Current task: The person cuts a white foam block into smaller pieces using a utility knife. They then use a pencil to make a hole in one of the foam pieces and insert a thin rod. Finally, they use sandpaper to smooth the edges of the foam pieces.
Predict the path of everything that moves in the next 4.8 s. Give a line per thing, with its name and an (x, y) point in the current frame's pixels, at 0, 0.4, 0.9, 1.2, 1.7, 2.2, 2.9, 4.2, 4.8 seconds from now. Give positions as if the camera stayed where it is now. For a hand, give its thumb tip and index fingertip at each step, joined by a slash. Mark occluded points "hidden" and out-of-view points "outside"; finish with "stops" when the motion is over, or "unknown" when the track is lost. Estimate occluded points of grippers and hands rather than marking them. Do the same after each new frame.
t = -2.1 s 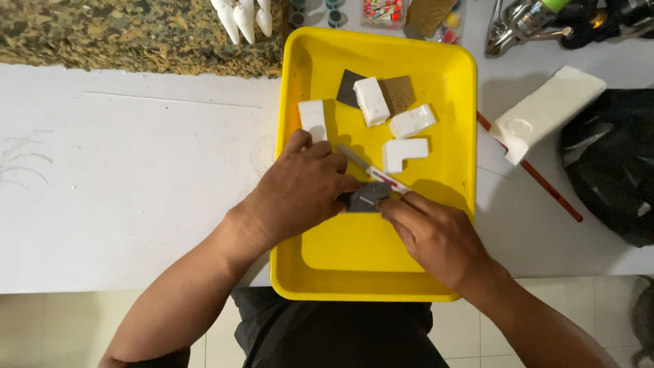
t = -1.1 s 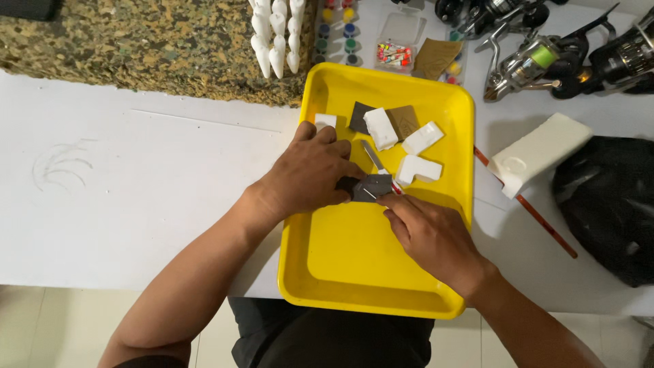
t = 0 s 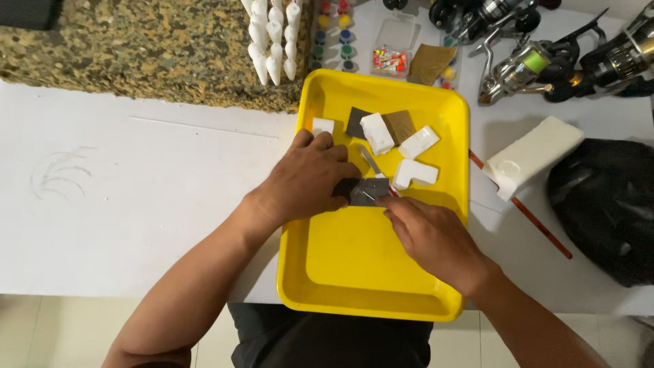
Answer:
dark sandpaper piece: (367, 192) (363, 206) stops
thin white rod: (370, 196) (418, 184) (366, 205) (365, 205) (362, 202) (368, 207) (364, 202) (366, 205) (367, 207)
left hand: (344, 202)/(352, 181) (351, 198)/(345, 191) (346, 209)/(354, 192) stops
right hand: (391, 212)/(378, 202) (428, 216)/(412, 195) (388, 224)/(374, 211) (385, 221)/(374, 211) (385, 222)/(372, 212) (386, 221)/(373, 211) (384, 222)/(370, 209) (387, 222)/(375, 209) (387, 225)/(374, 213)

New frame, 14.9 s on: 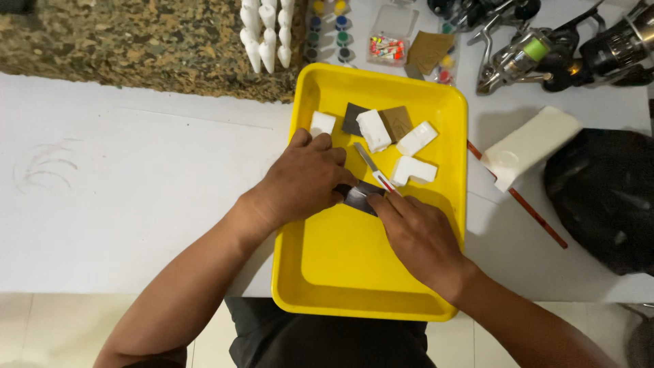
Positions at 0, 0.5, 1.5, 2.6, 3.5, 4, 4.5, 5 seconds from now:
dark sandpaper piece: (360, 197) (361, 196) (364, 197) (383, 207) stops
thin white rod: (363, 193) (366, 195) (366, 195) (408, 229) (422, 221) (432, 220) (448, 218) (470, 228)
rectangular white foam block: (322, 124) (322, 124) (322, 124) (322, 124) (322, 124) (322, 124) (333, 146) (371, 198)
left hand: (343, 198)/(352, 184) (344, 198)/(353, 185) (344, 197)/(351, 186) (409, 230)/(403, 221) (394, 214)/(418, 202) (368, 179)/(396, 170) (350, 169)/(319, 136) (371, 211)/(379, 169)
right hand: (383, 213)/(376, 201) (385, 215)/(375, 201) (390, 222)/(374, 201) (421, 236)/(408, 232) (437, 230)/(421, 223) (439, 228)/(424, 227) (458, 232)/(446, 216) (483, 233)/(481, 224)

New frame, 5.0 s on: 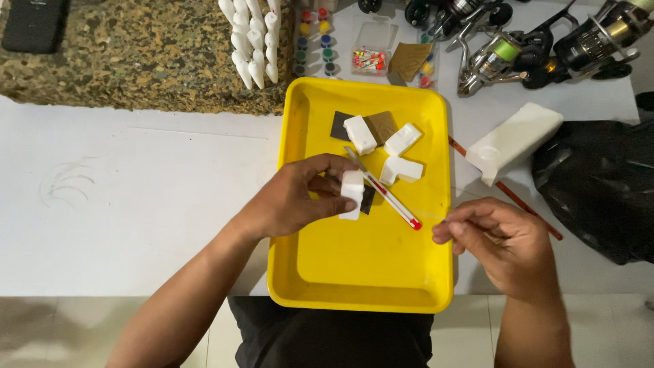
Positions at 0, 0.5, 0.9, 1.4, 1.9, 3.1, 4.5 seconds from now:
thin white rod: (447, 218) (402, 216) (393, 221) (372, 231) (369, 233) (369, 231) hidden
rectangular white foam block: (352, 194) (380, 225) (358, 228) (357, 231) stops
left hand: (351, 206)/(358, 168) (375, 229)/(386, 196) (349, 243)/(366, 213) (346, 245)/(362, 222) stops
right hand: (458, 221)/(456, 213) (411, 213)/(406, 199) (421, 215)/(420, 209) (386, 236)/(386, 232) (383, 235)/(384, 235) (380, 231)/(385, 235) (367, 229)/(397, 236)

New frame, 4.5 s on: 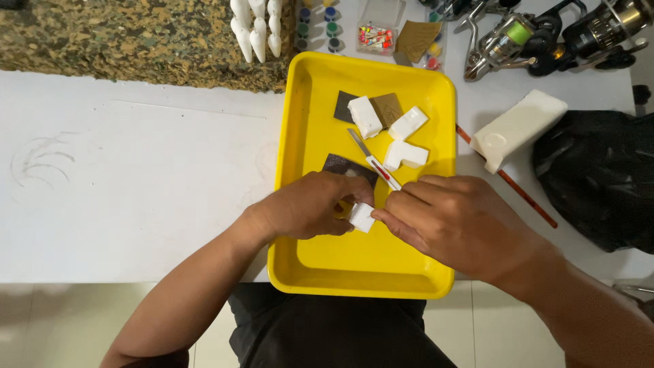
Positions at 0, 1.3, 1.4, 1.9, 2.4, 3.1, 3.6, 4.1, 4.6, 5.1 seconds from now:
right hand: (377, 213)/(408, 221) (382, 221)/(392, 214) (384, 219)/(394, 217) (380, 217)/(398, 218) (366, 219)/(394, 218) (380, 220)/(381, 214) (377, 218)/(385, 217) (375, 222)/(385, 221) (380, 222)/(377, 216) (376, 222)/(379, 216)

